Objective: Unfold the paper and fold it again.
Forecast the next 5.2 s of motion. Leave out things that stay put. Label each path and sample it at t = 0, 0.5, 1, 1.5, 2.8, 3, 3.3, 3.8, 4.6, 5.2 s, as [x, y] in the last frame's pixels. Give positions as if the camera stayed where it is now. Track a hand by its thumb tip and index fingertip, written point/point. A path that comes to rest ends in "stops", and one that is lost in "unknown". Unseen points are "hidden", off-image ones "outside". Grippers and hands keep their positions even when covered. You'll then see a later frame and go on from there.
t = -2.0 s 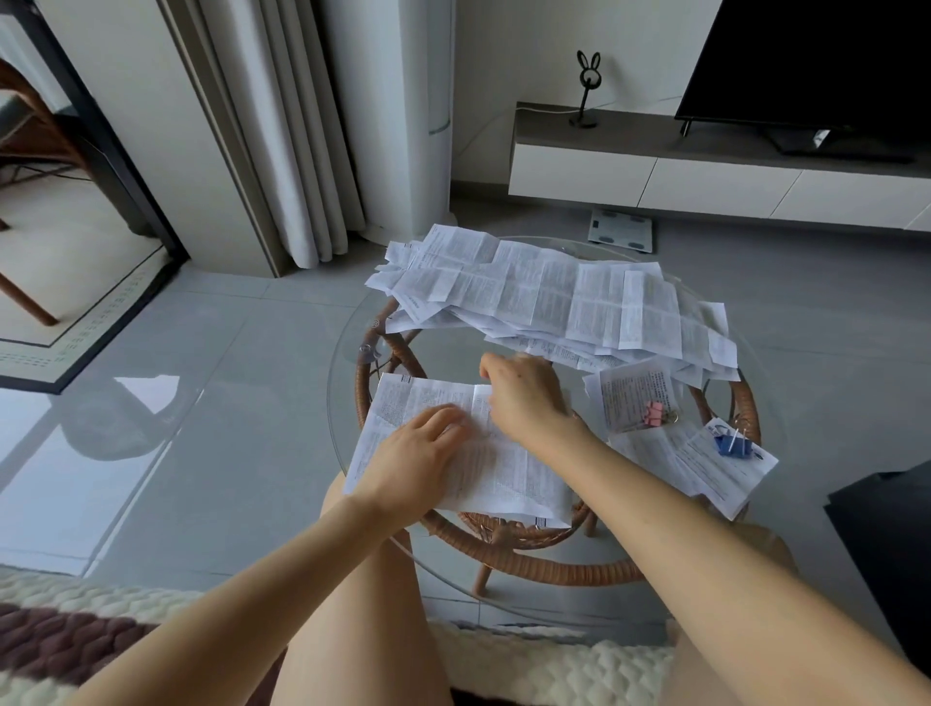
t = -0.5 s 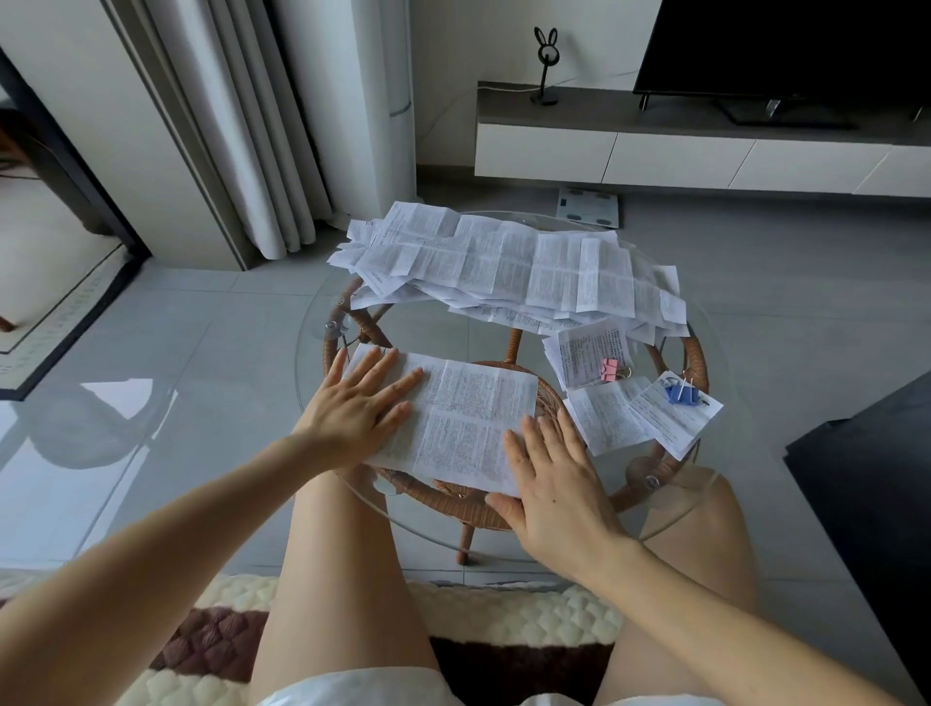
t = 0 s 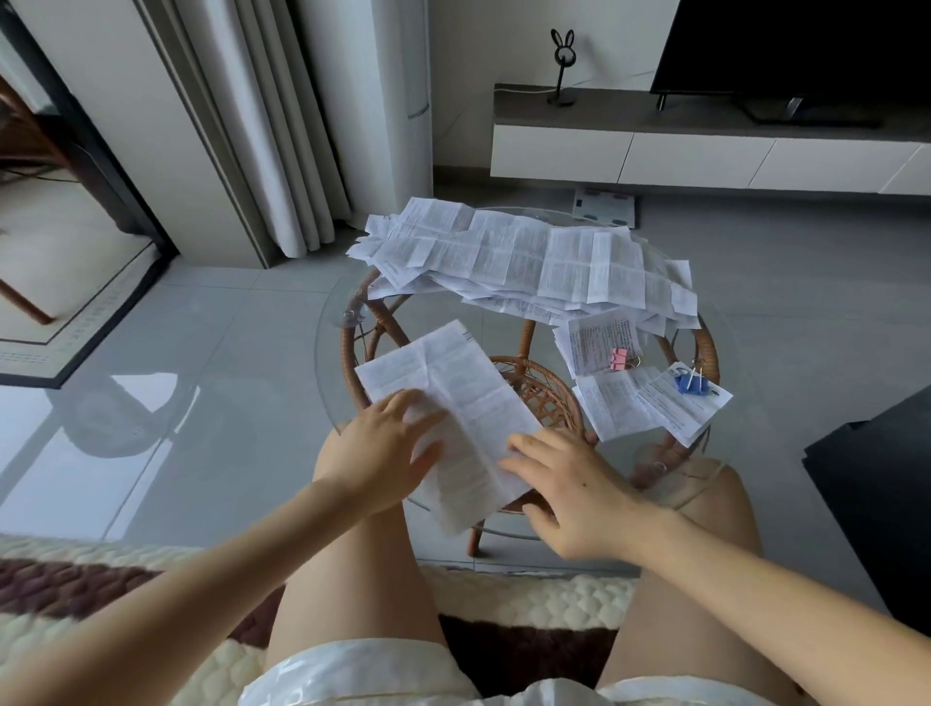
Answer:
printed paper leaflet: [451, 422] [476, 461] [479, 421] [476, 419] [486, 417] [487, 417] [488, 418] [488, 406] [478, 420] [480, 475]
left hand: [441, 443]/[446, 414] [442, 457]/[460, 456] [416, 454]/[407, 459] [421, 387]/[431, 386] [477, 397]/[486, 372] [480, 403]/[484, 375] [498, 425]/[487, 370] [497, 428]/[504, 381] [409, 454]/[445, 425] [451, 521]/[471, 505]
right hand: [529, 514]/[508, 472] [514, 527]/[508, 532] [502, 392]/[534, 401] [497, 389]/[516, 399] [507, 375]/[515, 379] [506, 375]/[514, 381] [503, 377]/[505, 373] [497, 438]/[501, 416] [535, 454]/[506, 418] [529, 547]/[505, 495]

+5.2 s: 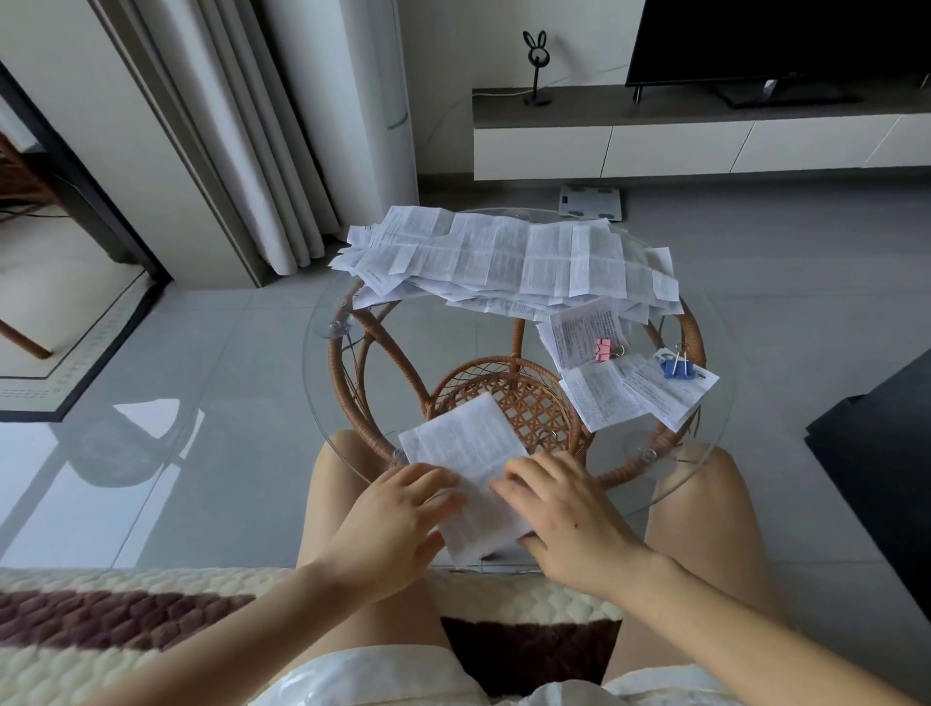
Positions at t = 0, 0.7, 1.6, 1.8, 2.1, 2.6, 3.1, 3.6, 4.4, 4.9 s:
printed paper leaflet: [471, 473] [491, 449] [481, 443] [481, 445] [485, 443] [489, 441] [477, 441] [482, 446] [525, 435] [535, 408]
left hand: [444, 521]/[464, 504] [458, 425]/[456, 429] [442, 445]/[431, 473] [441, 452]/[418, 473] [451, 455]/[462, 453] [439, 469]/[477, 437] [451, 468]/[483, 426] [431, 469]/[474, 437] [483, 452]/[500, 449] [474, 471]/[513, 430]
right hand: [524, 541]/[497, 492] [563, 476]/[500, 441] [503, 433]/[533, 453] [508, 438]/[535, 451] [504, 439]/[533, 450] [510, 441]/[537, 452] [478, 428]/[489, 400] [515, 448]/[508, 423] [641, 435]/[666, 405] [572, 419]/[571, 396]

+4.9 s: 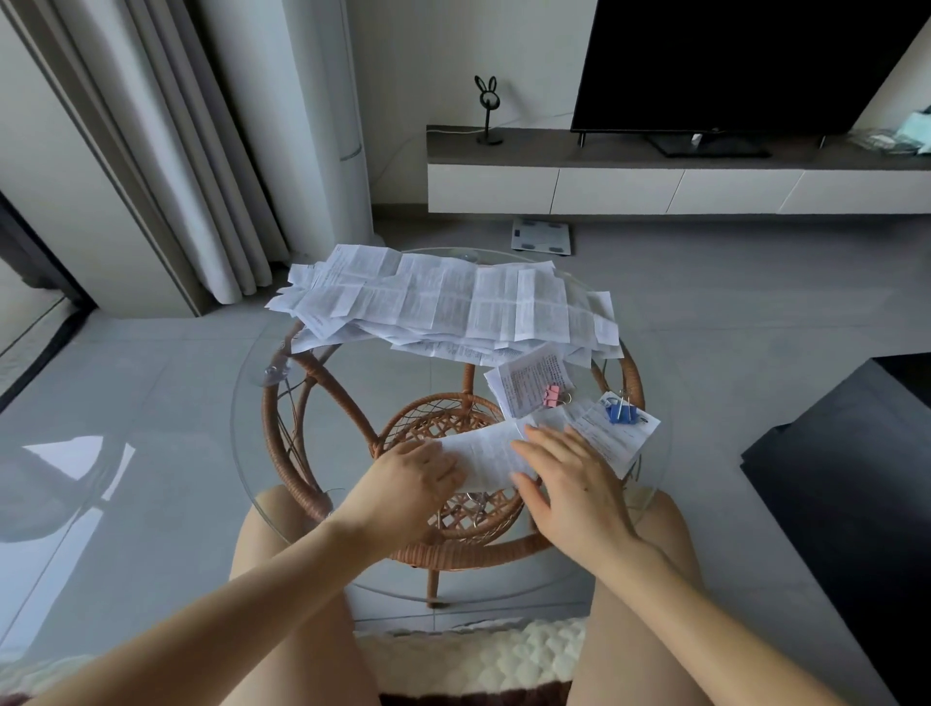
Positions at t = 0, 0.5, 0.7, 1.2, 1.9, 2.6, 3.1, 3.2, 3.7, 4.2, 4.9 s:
printed paper leaflet: [482, 457] [466, 457] [441, 453] [418, 426] [418, 375] hidden hidden hidden [416, 359] stops
printed paper leaflet with heading: [458, 294] [458, 294] [458, 294] [458, 294] [455, 288] [279, 287] [365, 398] [378, 409] [408, 477] [439, 550] [414, 522]
left hand: [418, 528]/[458, 483] [440, 474]/[448, 463] [413, 454]/[422, 452] [409, 421]/[411, 410] [389, 388]/[395, 373] [166, 232]/[196, 216] [314, 322]/[333, 311] [330, 325]/[346, 318] [384, 535]/[389, 524] [372, 482]/[368, 434] [277, 418]/[284, 434]
right hand: [517, 470]/[516, 446] [473, 487]/[476, 460] [446, 499]/[448, 460] [423, 403]/[410, 361] [451, 314]/[434, 317] [393, 338]/[383, 357] [420, 437]/[387, 363] [434, 443]/[389, 379] [483, 432]/[457, 419] [525, 522]/[497, 495] [404, 464]/[435, 450]

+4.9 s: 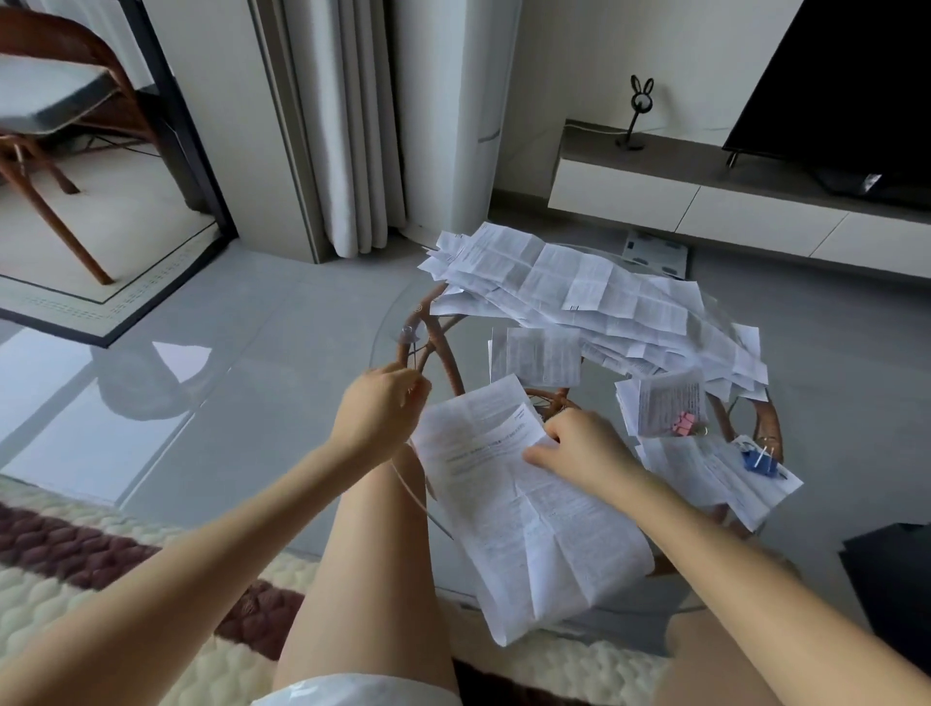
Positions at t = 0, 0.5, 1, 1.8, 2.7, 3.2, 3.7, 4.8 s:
printed paper leaflet with heading: [527, 509] [510, 477] [510, 480] [507, 477] [510, 475] [491, 447] [491, 438] [500, 451]
left hand: [420, 376]/[419, 393] [502, 467]/[490, 437] [496, 479]/[476, 440] [492, 475]/[471, 440] [500, 486]/[480, 418] [510, 463]/[473, 405] [511, 467]/[475, 405] [505, 485]/[476, 421]
right hand: [524, 451]/[566, 447] [500, 395]/[530, 401] [482, 393]/[516, 405] [479, 391]/[519, 404] [509, 420]/[527, 422] [507, 391]/[522, 378] [532, 470]/[516, 438] [546, 503]/[522, 449]

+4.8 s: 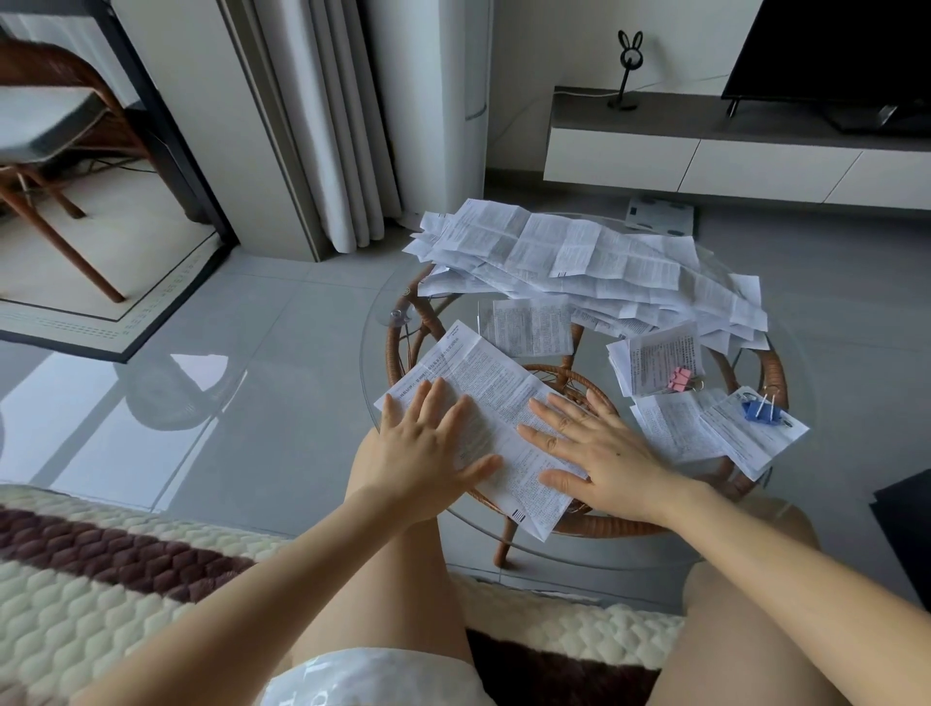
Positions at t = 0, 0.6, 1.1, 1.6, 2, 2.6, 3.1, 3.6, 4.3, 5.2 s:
printed paper leaflet with heading: [492, 422] [484, 423] [484, 424] [482, 426] [478, 409] [488, 415] [501, 463] [537, 490] [540, 463] [538, 462]
left hand: [500, 455]/[471, 397] [418, 372]/[407, 375] [422, 368]/[409, 370] [414, 374]/[408, 373] [501, 447]/[517, 437] [562, 529]/[518, 401] [486, 522]/[482, 433] [476, 512]/[481, 517] [541, 468]/[542, 458] [535, 477]/[532, 436]
right hand: [541, 470]/[518, 420] [545, 472]/[519, 422] [544, 472]/[518, 423] [545, 474]/[516, 427] [544, 476]/[514, 429] [570, 468]/[545, 410] [572, 597]/[553, 499] [570, 488]/[609, 495] [551, 425]/[579, 433] [550, 420]/[574, 423]

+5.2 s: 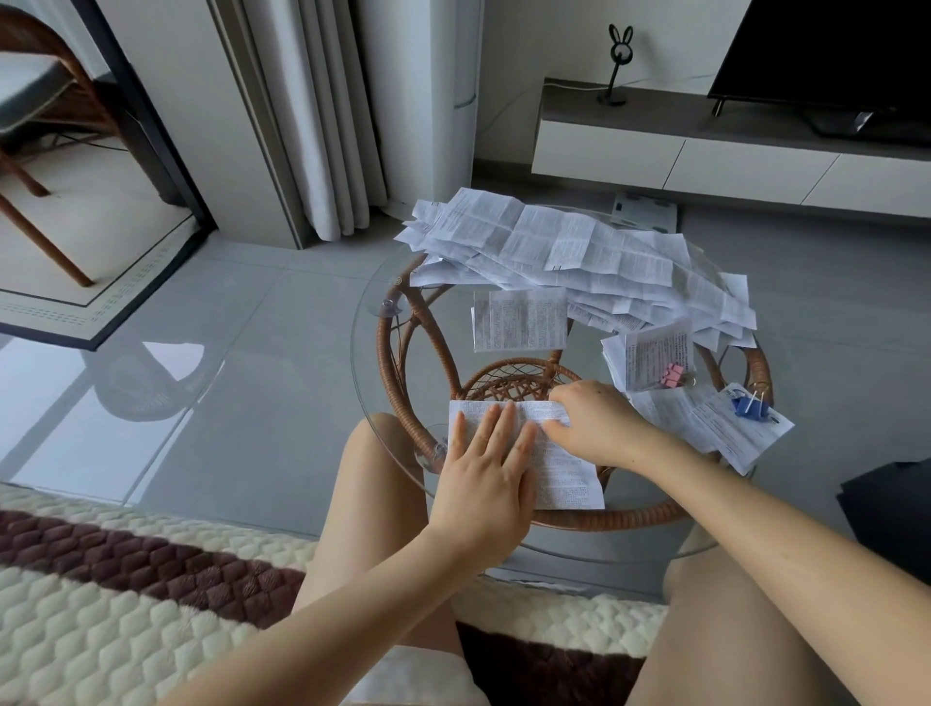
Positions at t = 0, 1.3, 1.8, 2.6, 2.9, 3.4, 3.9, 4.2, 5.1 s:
printed paper leaflet with heading: [531, 456] [530, 490] [543, 443] [542, 461] [541, 459] [538, 461] [544, 463] [533, 456] [541, 464]
left hand: [528, 470]/[524, 430] [522, 562]/[517, 503] [519, 429]/[525, 441] [503, 470]/[485, 489] [504, 455]/[480, 489] [489, 447]/[471, 472] [478, 476]/[519, 440] [496, 473]/[527, 438] [493, 464]/[523, 436]
right hand: [543, 414]/[567, 417] [594, 542]/[571, 519] [611, 525]/[556, 441] [569, 475]/[582, 491] [569, 455]/[597, 480] [569, 459]/[599, 481] [566, 444]/[593, 465] [532, 479]/[537, 431] [604, 486]/[572, 423]

